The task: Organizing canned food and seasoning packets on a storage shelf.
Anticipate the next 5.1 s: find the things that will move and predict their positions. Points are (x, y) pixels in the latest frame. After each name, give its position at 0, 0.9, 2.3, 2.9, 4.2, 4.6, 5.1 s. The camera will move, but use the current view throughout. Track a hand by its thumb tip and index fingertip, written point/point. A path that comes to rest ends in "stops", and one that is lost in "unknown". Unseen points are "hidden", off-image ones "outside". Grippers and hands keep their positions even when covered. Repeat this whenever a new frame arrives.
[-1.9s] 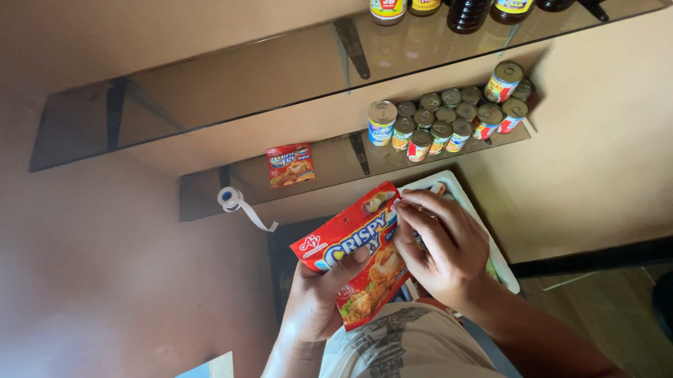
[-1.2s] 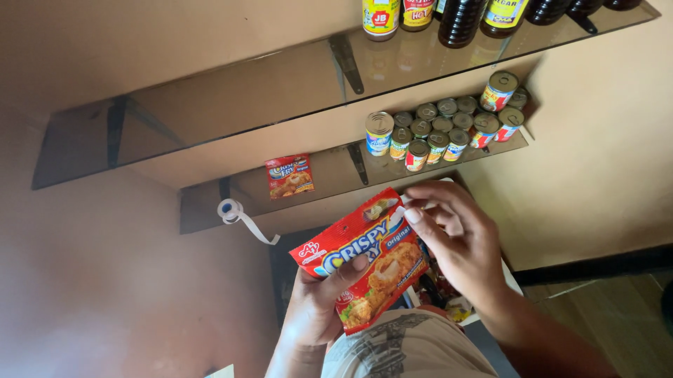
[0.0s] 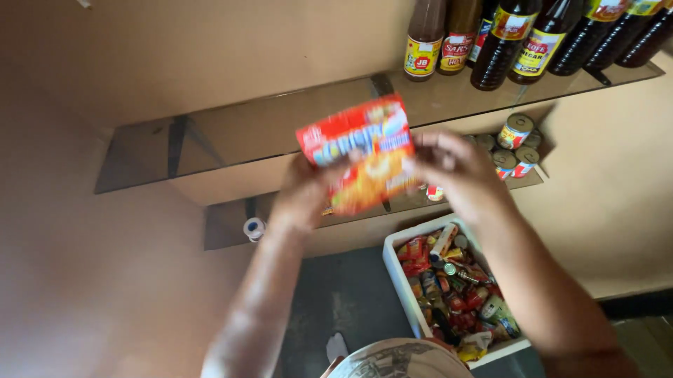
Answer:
red Crispy Fry seasoning packet: (360, 155) (223, 141) (150, 163) stops
red Crispy Fry seasoning packet: (307, 204) (307, 204) (308, 213) (275, 271) (285, 278) stops
white roll of sticker labels: (253, 228) (253, 228) (253, 228) (253, 228) (253, 243) (254, 244) (260, 244)
left hand: (355, 157)/(349, 140) (211, 147)/(205, 135) (292, 273)/(284, 267) (268, 277)/(271, 274) (279, 261)/(277, 260) (278, 261)/(277, 259) (272, 253)/(282, 261)
right hand: (408, 166)/(409, 146) (257, 142)/(261, 129) (332, 232)/(321, 228) (298, 312)/(289, 304) (280, 257)/(274, 254) (279, 254)/(274, 252) (282, 248)/(279, 248)

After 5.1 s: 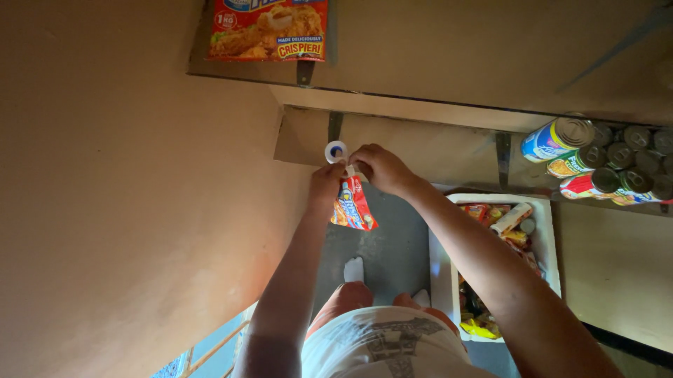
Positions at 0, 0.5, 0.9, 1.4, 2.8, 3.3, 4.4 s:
red Crispy Fry seasoning packet: (352, 205) (361, 199) (410, 232) outside outside outside (260, 36)
left hand: (341, 160)/(347, 173) (341, 159)/(348, 178) (378, 213)/(380, 203) (492, 337)/(495, 311) outside/(521, 343) (491, 372)/(495, 330) (231, 4)/outside
right hand: (357, 164)/(353, 162) (393, 167)/(391, 162) (453, 233)/(448, 224) (606, 335)/(597, 317) outside outside (302, 21)/(322, 15)

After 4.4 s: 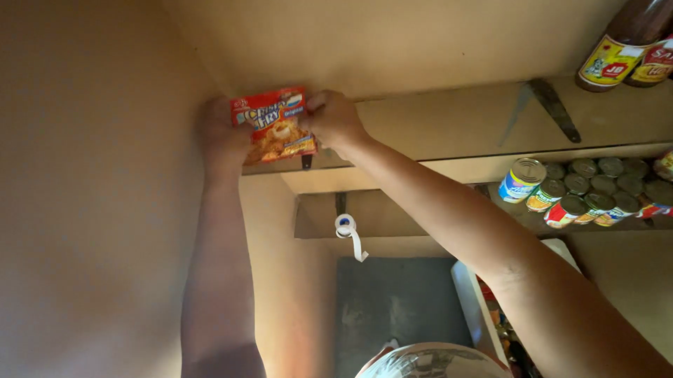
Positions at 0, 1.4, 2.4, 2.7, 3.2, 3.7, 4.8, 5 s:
red Crispy Fry seasoning packet: (273, 127) hidden hidden hidden (257, 150) stops
red Crispy Fry seasoning packet: hidden hidden (492, 280) (493, 289) (372, 290) (343, 286) (347, 259) (347, 259)
white roll of sticker labels: (345, 224) (345, 224) (345, 224) (345, 224) (345, 224) (321, 216) stops
left hand: (248, 122)/(236, 104) (395, 239)/(393, 236) (446, 315)/(442, 302) (474, 304)/(444, 265) (359, 298)/(358, 284) (321, 252)/(322, 251) (330, 230)/(328, 228) (332, 231)/(332, 228)
right hand: (295, 118)/(305, 114) (605, 266)/(600, 262) (495, 289)/(496, 282) (514, 288)/(513, 282) (428, 273)/(424, 262) (340, 223)/(323, 218) (336, 226)/(325, 225) (335, 221)/(330, 221)

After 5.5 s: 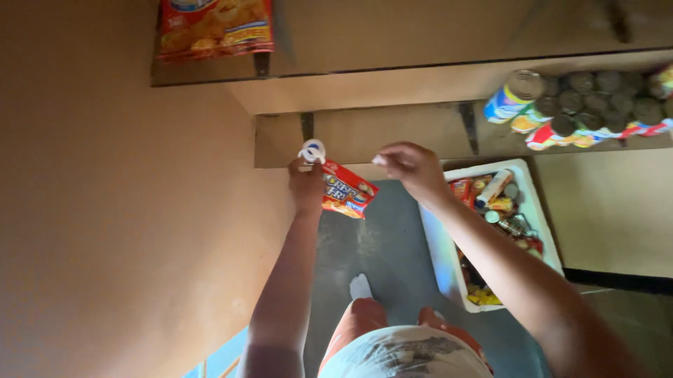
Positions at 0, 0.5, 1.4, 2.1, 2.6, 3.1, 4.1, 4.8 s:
red Crispy Fry seasoning packet: (345, 190) (490, 277) outside outside outside outside outside (351, 142)
white roll of sticker labels: (312, 150) (323, 160) stops
left hand: (320, 161)/(304, 159) (446, 262)/(445, 248) outside outside outside outside outside/(551, 376) (285, 148)/(253, 85)
right hand: (383, 163)/(380, 158) (545, 279)/(544, 265) outside outside outside outside (610, 375)/(595, 356) (387, 102)/(373, 76)

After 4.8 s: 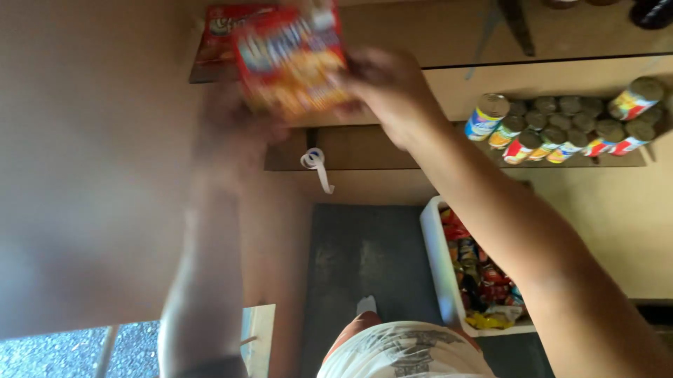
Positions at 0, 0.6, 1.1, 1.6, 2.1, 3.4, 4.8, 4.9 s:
red Crispy Fry seasoning packet: (292, 61) (252, 37) hidden hidden hidden (249, 73) stops
red Crispy Fry seasoning packet: hidden hidden hidden hidden (442, 229) (441, 249) (345, 245) (346, 237)
left hand: (273, 107)/(256, 70) (229, 57)/(223, 40) (351, 186)/(351, 176) (449, 273)/(447, 266) (443, 269)/(440, 259) (421, 233)/(418, 227) (329, 214)/(332, 205) (332, 203)/(337, 198)
right hand: (336, 75)/(332, 65) (269, 36)/(277, 44) (427, 131)/(433, 123) (494, 278)/(495, 281) (439, 241)/(439, 232) (467, 252)/(467, 240) (331, 186)/(328, 182) (333, 184)/(331, 180)

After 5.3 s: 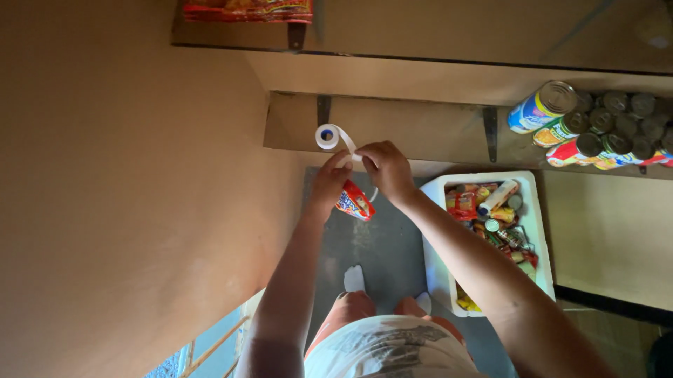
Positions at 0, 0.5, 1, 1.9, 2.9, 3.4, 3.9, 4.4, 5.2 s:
red Crispy Fry seasoning packet: (354, 202) (359, 194) (358, 189) (358, 183) (506, 329) outside outside outside outside
white roll of sticker labels: (328, 136) (332, 136) (334, 138) (337, 138) (362, 156) stops
left hand: (348, 167)/(344, 151) (357, 161)/(359, 155) (356, 153)/(360, 160) (350, 147)/(356, 154) outside/(558, 352) outside outside outside outside
right hand: (363, 158)/(358, 152) (367, 158)/(365, 148) (369, 164)/(366, 157) (387, 151)/(389, 148) outside outside outside outside outside

